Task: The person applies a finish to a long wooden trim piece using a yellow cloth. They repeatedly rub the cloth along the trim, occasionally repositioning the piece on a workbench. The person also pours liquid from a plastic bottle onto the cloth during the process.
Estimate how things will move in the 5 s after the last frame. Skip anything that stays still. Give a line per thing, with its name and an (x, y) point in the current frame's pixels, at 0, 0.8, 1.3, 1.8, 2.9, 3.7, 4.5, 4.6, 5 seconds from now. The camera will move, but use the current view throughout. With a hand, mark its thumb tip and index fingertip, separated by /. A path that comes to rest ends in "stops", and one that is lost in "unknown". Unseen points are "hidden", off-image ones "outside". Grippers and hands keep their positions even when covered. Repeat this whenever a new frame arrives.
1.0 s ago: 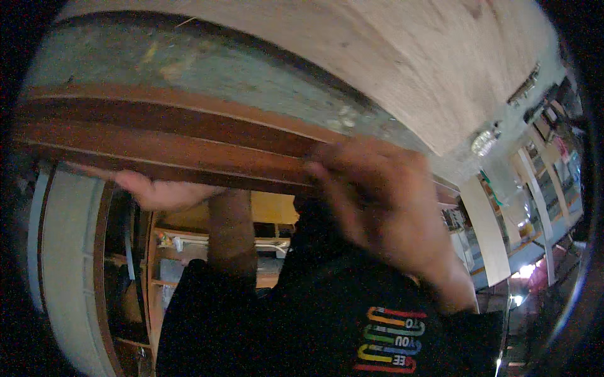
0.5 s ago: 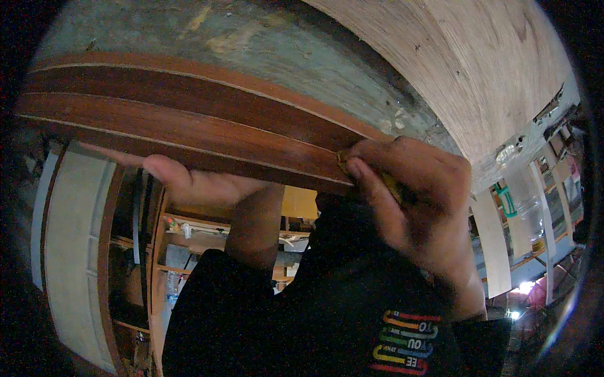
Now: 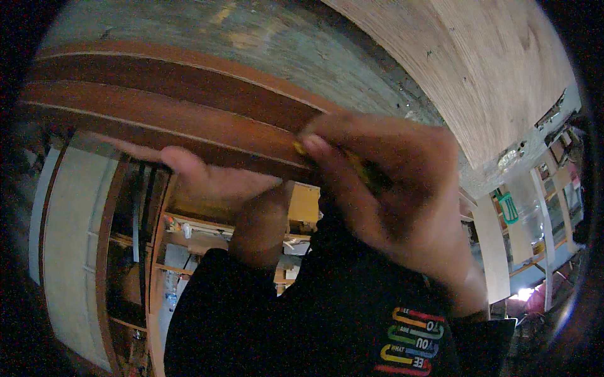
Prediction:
small yellow utility knife: (347, 162) (427, 178) (406, 162) (250, 88) (287, 81) hidden hidden hidden hidden
left hand: (191, 178)/(138, 150) (183, 121)/(124, 87) (89, 123)/(80, 86) (48, 103)/(64, 73) unknown
right hand: (334, 159)/(327, 151) (432, 185)/(430, 171) (418, 172)/(408, 160) (212, 147)/(176, 106) (232, 107)/(207, 80) unknown

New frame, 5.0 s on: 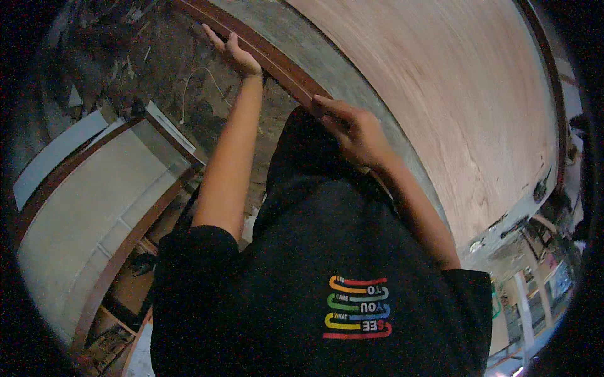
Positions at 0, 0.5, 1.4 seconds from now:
small yellow utility knife: hidden (364, 145) (276, 67)
left hand: (233, 34)/(203, 23) (229, 32)/(204, 25) (192, 10)/(162, 4)
right hand: (329, 122)/(319, 101) (368, 157)/(364, 146) (276, 70)/(279, 61)

